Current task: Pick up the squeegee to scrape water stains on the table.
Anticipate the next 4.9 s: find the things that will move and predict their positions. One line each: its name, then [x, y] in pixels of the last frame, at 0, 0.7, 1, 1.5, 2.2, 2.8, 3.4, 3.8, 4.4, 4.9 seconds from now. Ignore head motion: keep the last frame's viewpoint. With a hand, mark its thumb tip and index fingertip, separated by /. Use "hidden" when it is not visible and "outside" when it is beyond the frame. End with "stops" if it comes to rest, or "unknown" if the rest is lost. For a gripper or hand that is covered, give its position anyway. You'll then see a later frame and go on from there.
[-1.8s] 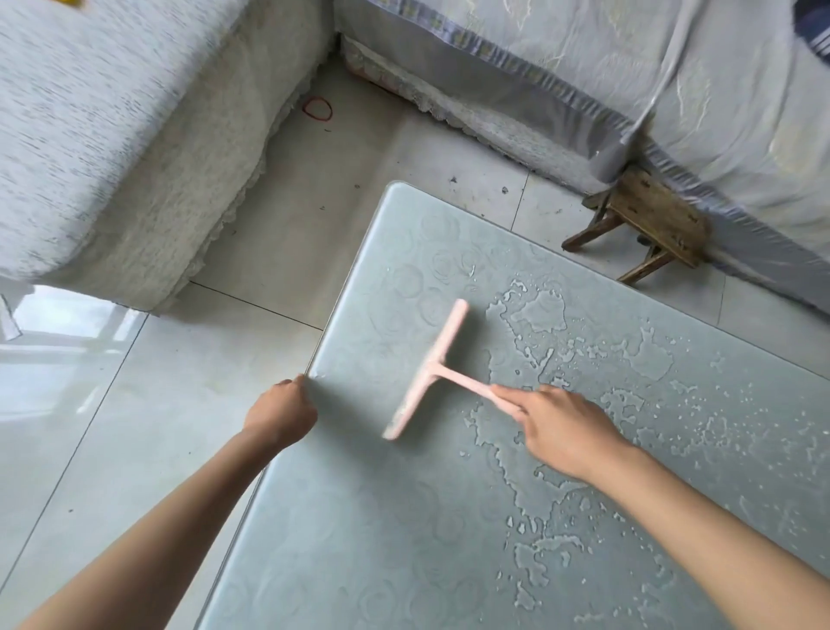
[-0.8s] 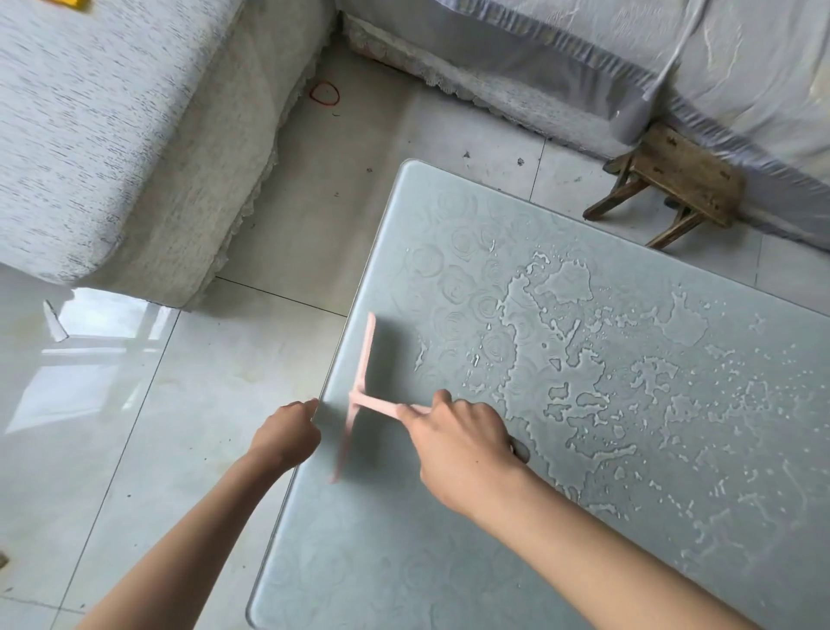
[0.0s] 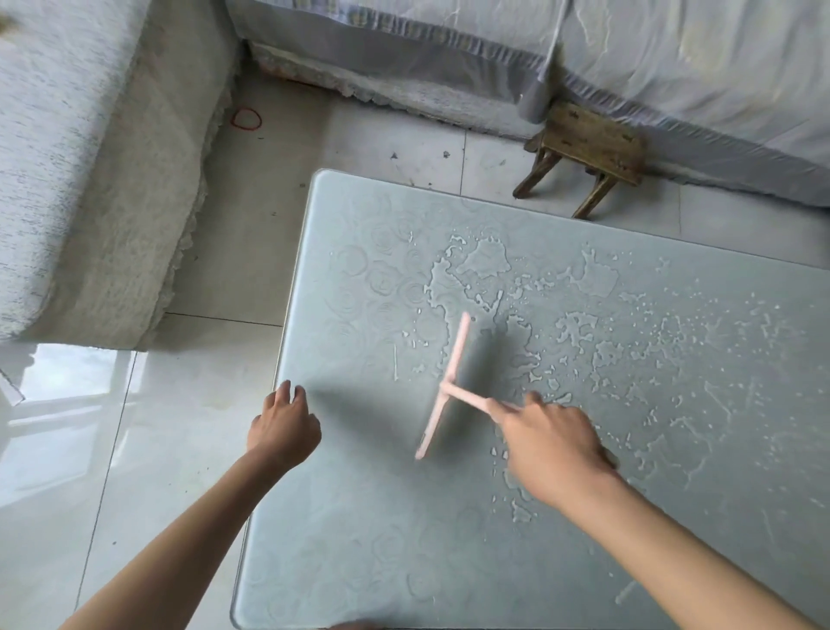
pink squeegee: [455, 391] [530, 403] [533, 416] [417, 391] [423, 396] [411, 293] [421, 245] [470, 224] [521, 277] [464, 251]
left hand: [305, 411]/[298, 383] [507, 370]/[514, 383] [506, 391]/[503, 406] [352, 394]/[338, 384] [344, 393]/[355, 368] [341, 341]/[346, 304] [350, 321]/[367, 309] [353, 318]/[359, 307] stops
right hand: [513, 421]/[487, 395] [611, 476]/[592, 430] [610, 463]/[592, 424] [476, 400]/[437, 380] [476, 409]/[444, 390] [457, 294]/[439, 289] [472, 249]/[452, 243] [521, 236]/[499, 225] [562, 280]/[547, 271] [505, 256]/[493, 248]

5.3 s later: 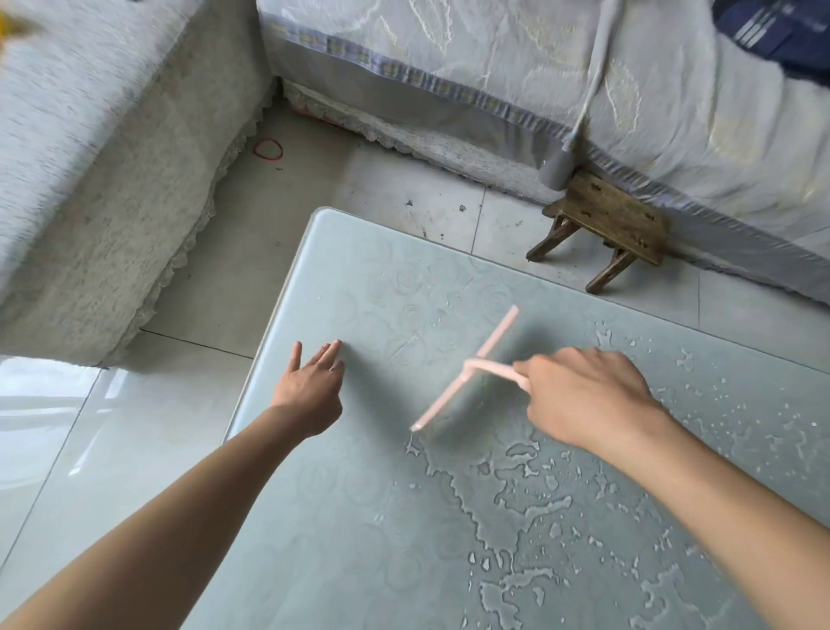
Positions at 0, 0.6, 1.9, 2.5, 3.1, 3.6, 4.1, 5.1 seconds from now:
pink squeegee: [479, 365] [347, 347] [502, 404] [525, 486] [492, 522] [578, 515] [434, 422] [481, 427]
left hand: [323, 381]/[341, 353] [237, 404]/[247, 361] [290, 425]/[285, 370] [337, 451]/[353, 407] [362, 472]/[375, 432] [363, 472]/[373, 436] [294, 449]/[319, 405] [261, 452]/[292, 407]
right hand: [532, 380]/[511, 364] [409, 362]/[388, 351] [569, 446]/[543, 413] [594, 522]/[559, 488] [559, 554]/[531, 524] [653, 566]/[614, 524] [507, 456]/[475, 437] [540, 448]/[512, 427]

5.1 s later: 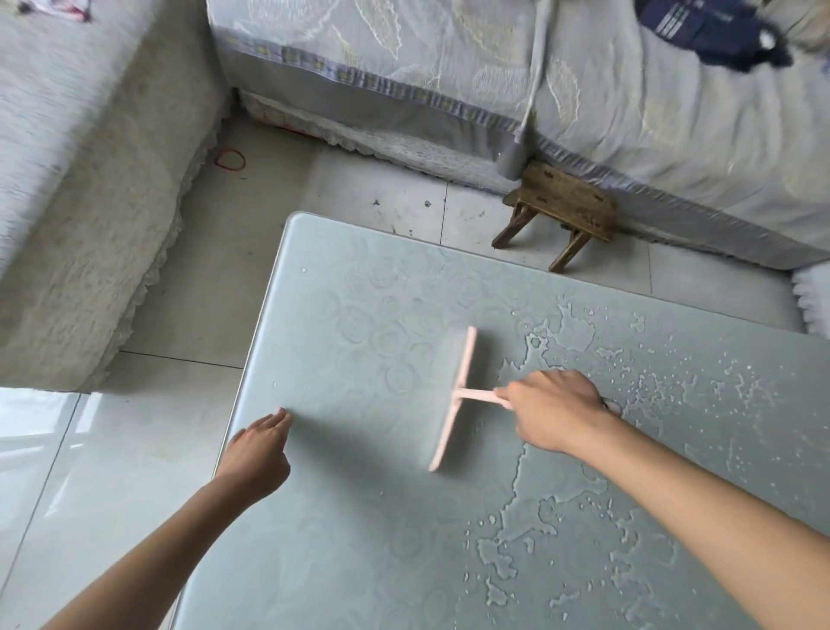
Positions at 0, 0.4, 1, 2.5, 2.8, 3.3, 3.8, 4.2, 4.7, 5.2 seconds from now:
pink squeegee: [466, 394] [331, 374] [407, 397] [564, 516] [512, 571] [633, 580] [554, 613] [565, 578] [393, 444] [362, 427]
left hand: [266, 443]/[290, 400] [263, 445]/[291, 410] [264, 455]/[291, 411] [358, 492]/[351, 433] [400, 507]/[401, 458] [418, 529]/[421, 483] [419, 510]/[430, 462] [402, 507]/[418, 459] [299, 442]/[303, 397] [264, 443]/[288, 397]
right hand: [518, 403]/[492, 391] [398, 378]/[373, 369] [458, 406]/[440, 397] [637, 542]/[597, 509] [568, 594]/[534, 562] [698, 614]/[657, 574] [602, 617]/[547, 582] [651, 625]/[601, 577] [462, 460]/[431, 441] [452, 438]/[411, 421]

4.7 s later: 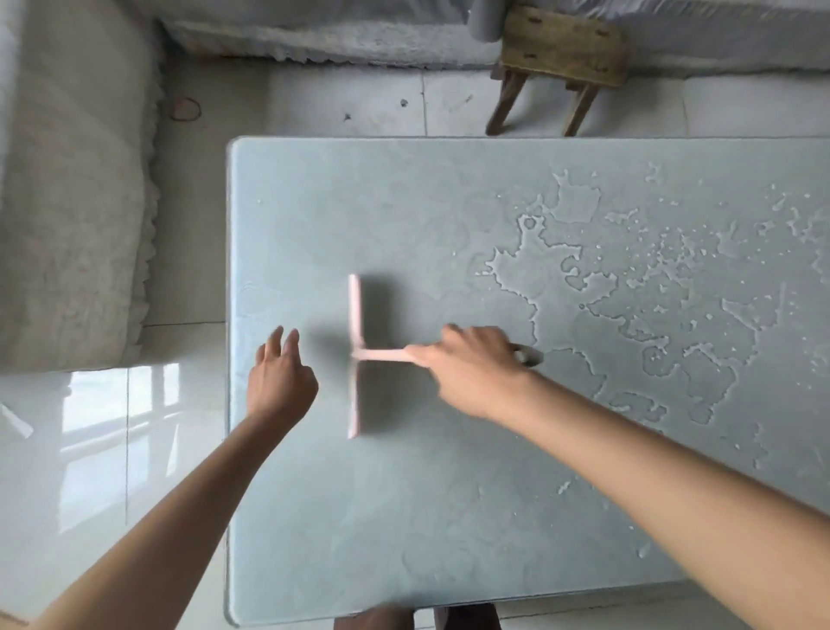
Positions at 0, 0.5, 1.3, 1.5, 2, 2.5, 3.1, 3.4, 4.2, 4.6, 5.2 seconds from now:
pink squeegee: [367, 353] [323, 341] [292, 263] [222, 247] [410, 195] [280, 202] [410, 211] [387, 250] [426, 310] [560, 320] [456, 322]
left hand: [289, 370]/[287, 329] [258, 377]/[275, 332] [248, 336]/[231, 295] [242, 300]/[215, 277] [276, 261]/[237, 220] [262, 257]/[258, 221] [267, 255]/[262, 234] [296, 250]/[271, 211] [373, 266]/[396, 234] [366, 275]/[390, 248] [356, 273]/[387, 227]
right hand: [441, 356]/[409, 344] [415, 334]/[374, 326] [353, 250]/[342, 254] [289, 224]/[270, 236] [468, 183]/[450, 177] [349, 194]/[323, 191] [480, 220]/[454, 204] [462, 260]/[436, 246] [512, 336]/[473, 303] [641, 347]/[607, 303] [537, 355]/[504, 318]

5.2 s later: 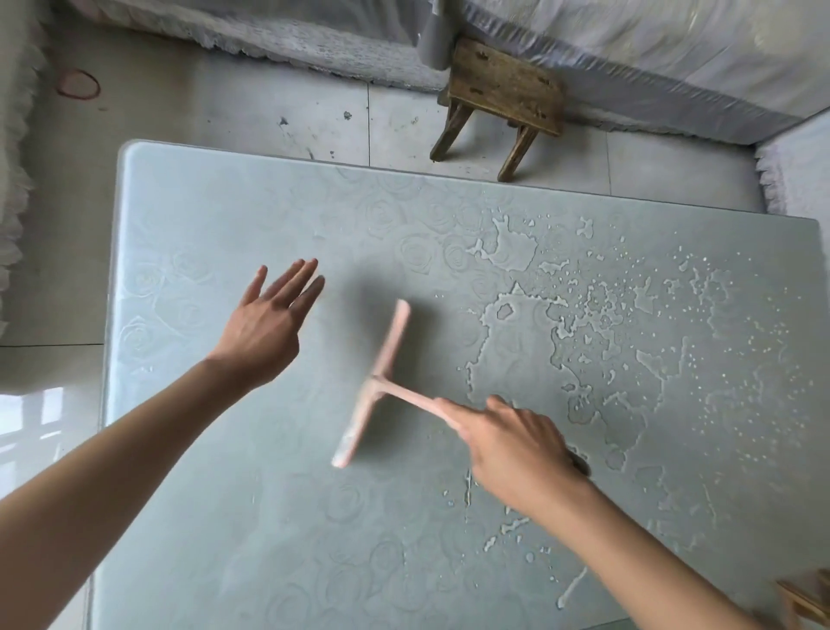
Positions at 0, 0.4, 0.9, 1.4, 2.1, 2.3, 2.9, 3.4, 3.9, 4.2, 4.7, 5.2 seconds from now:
pink squeegee: [386, 386] [383, 384] [425, 331] [356, 356] [620, 349] [652, 347] [632, 247] [612, 326] [567, 259] [593, 305] [571, 336] [512, 297]
left hand: [274, 318]/[315, 268] [247, 381]/[269, 334] [254, 393]/[270, 339] [262, 405]/[281, 358] [426, 384]/[426, 336] [463, 391]/[456, 344] [440, 386]/[435, 323] [428, 360]/[425, 306] [417, 364]/[421, 311] [418, 368]/[421, 314] [408, 375]/[424, 315] [365, 399]/[375, 336]
right hand: [470, 426]/[438, 383] [465, 409]/[429, 382] [503, 365]/[471, 333] [442, 372]/[411, 350] [665, 394]/[645, 370] [695, 383]/[677, 376] [653, 277]/[638, 277] [645, 373]/[635, 363] [582, 310]/[572, 273] [619, 347]/[620, 341] [592, 398]/[597, 384] [539, 331]/[539, 325]

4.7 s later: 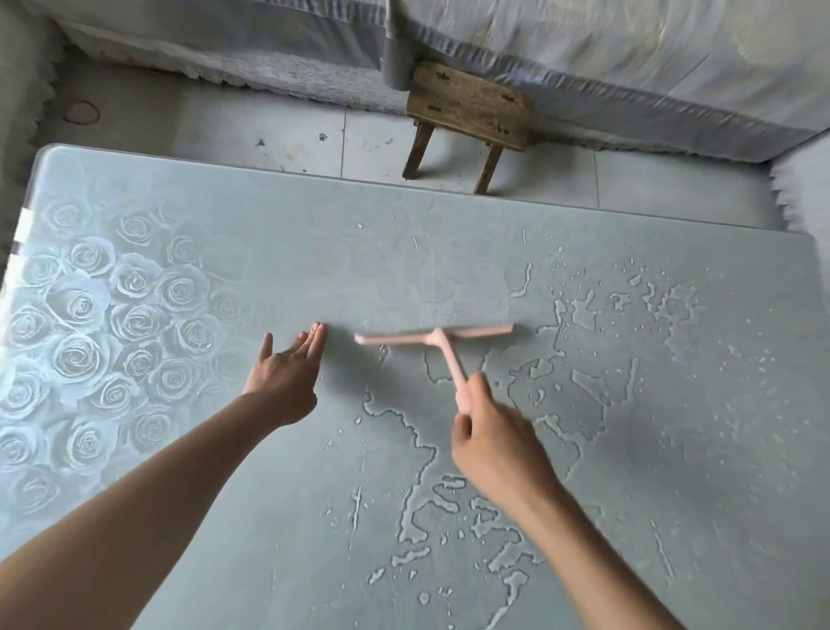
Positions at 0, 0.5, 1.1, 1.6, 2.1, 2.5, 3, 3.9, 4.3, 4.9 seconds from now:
pink squeegee: [441, 340] [360, 291] [141, 387] [185, 412] outside [120, 447] [123, 413] [183, 271] [375, 317] [385, 291]
left hand: [292, 379]/[319, 318] [236, 399]/[259, 336] [116, 470]/[113, 414] [37, 506]/[23, 453] outside outside [42, 511]/[38, 451] [126, 430]/[137, 375] [192, 372]/[197, 324] [218, 363]/[211, 322]
right hand: [460, 411]/[465, 396] [391, 331]/[391, 324] [212, 431]/[205, 406] [262, 434]/[247, 413] outside/[0, 416] [141, 444]/[160, 424] [169, 410]/[171, 394] [243, 273]/[238, 257] [429, 334]/[418, 319] [431, 320]/[419, 301]

